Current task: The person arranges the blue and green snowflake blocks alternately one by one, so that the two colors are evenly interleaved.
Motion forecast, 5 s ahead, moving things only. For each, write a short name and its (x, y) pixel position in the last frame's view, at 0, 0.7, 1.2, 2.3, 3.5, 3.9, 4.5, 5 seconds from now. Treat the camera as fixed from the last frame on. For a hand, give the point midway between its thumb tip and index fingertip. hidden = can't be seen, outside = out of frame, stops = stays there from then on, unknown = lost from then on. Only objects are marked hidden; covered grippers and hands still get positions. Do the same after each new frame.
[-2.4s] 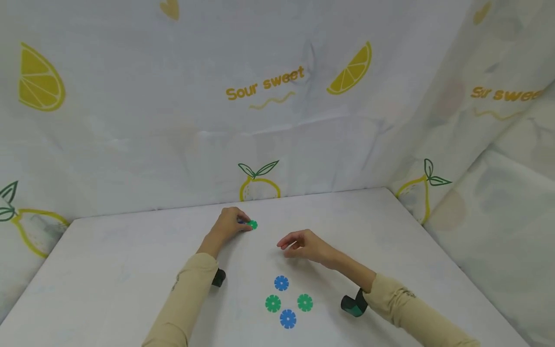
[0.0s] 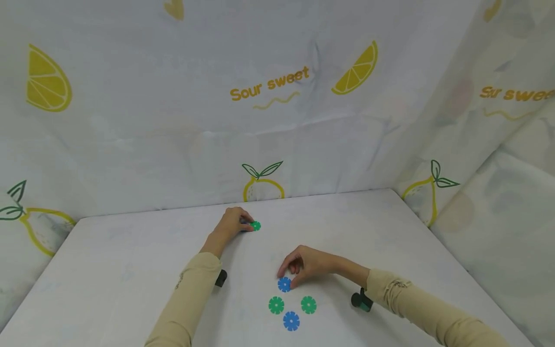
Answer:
blue snowflake block: (284, 284) (285, 280) (285, 277) (293, 242) (275, 222) (270, 221) stops
right hand: (290, 283) (291, 283) (291, 280) (302, 244) (284, 222) (278, 221) (274, 224) (274, 224)

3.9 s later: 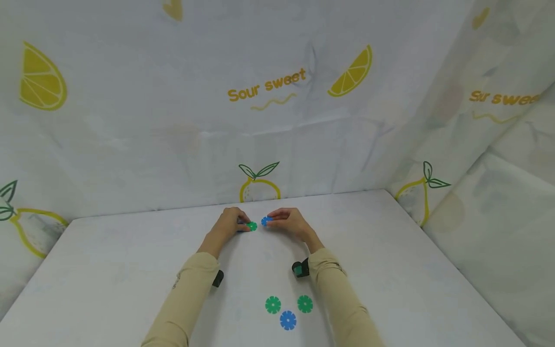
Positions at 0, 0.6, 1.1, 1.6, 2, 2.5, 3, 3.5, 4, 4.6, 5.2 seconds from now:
left hand: (256, 227) (256, 227) (255, 227) (256, 227) (256, 227) (256, 227) (256, 227) (260, 226) (267, 224) stops
right hand: (274, 221) (271, 225) (270, 224) (274, 225) (272, 225) (272, 226) (272, 226) (280, 220) (286, 231) (286, 256) (281, 292)

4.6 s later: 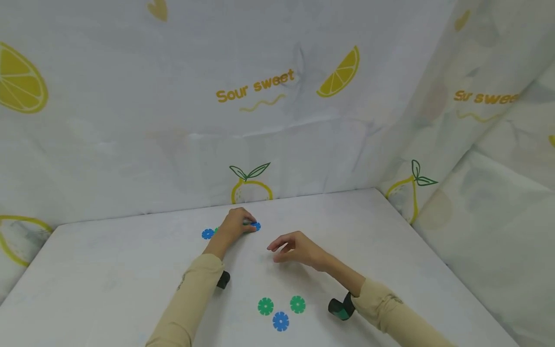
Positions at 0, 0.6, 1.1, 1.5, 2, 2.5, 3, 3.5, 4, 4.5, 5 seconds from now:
green snowflake block: (265, 306) (265, 306) (266, 306) (264, 301) (264, 302) (263, 300) (268, 293) (267, 293) (271, 271) (284, 245) (287, 230)
right hand: (278, 257) (273, 293) (269, 302) (268, 301) (269, 301) (268, 301) (275, 294) (272, 294) (277, 272) (290, 247) (295, 233)

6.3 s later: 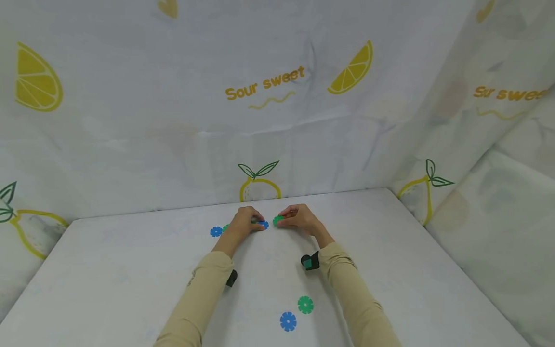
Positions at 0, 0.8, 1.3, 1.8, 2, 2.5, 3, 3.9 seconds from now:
left hand: (270, 226) (271, 226) (270, 226) (271, 226) (271, 225) (272, 224) (278, 224) (281, 225)
right hand: (286, 221) (282, 222) (284, 223) (285, 224) (284, 224) (285, 224) (295, 224) (290, 296)

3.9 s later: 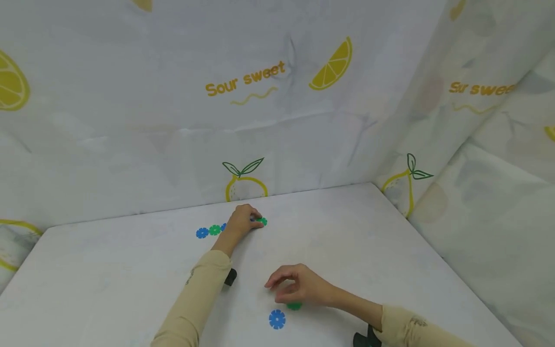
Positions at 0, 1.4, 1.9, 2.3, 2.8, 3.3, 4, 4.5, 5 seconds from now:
blue snowflake block: (277, 319) (287, 343) (288, 343) (288, 341) (288, 330) (298, 286) (297, 249) (288, 232) (284, 221)
right hand: (276, 293) (292, 346) outside (292, 344) (296, 329) (304, 289) (304, 251) (296, 234) (291, 221)

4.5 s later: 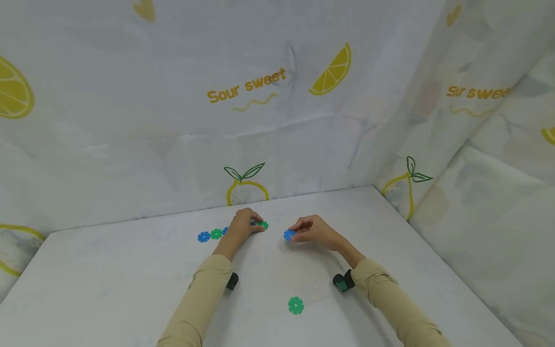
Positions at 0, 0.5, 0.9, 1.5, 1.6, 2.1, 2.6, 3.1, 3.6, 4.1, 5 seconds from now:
blue snowflake block: (290, 235) (286, 225) (278, 222) (276, 223) stops
right hand: (297, 237) (293, 225) (286, 222) (282, 223) (283, 223) (283, 223) (283, 223) (283, 224) (289, 222) (306, 241) (304, 295)

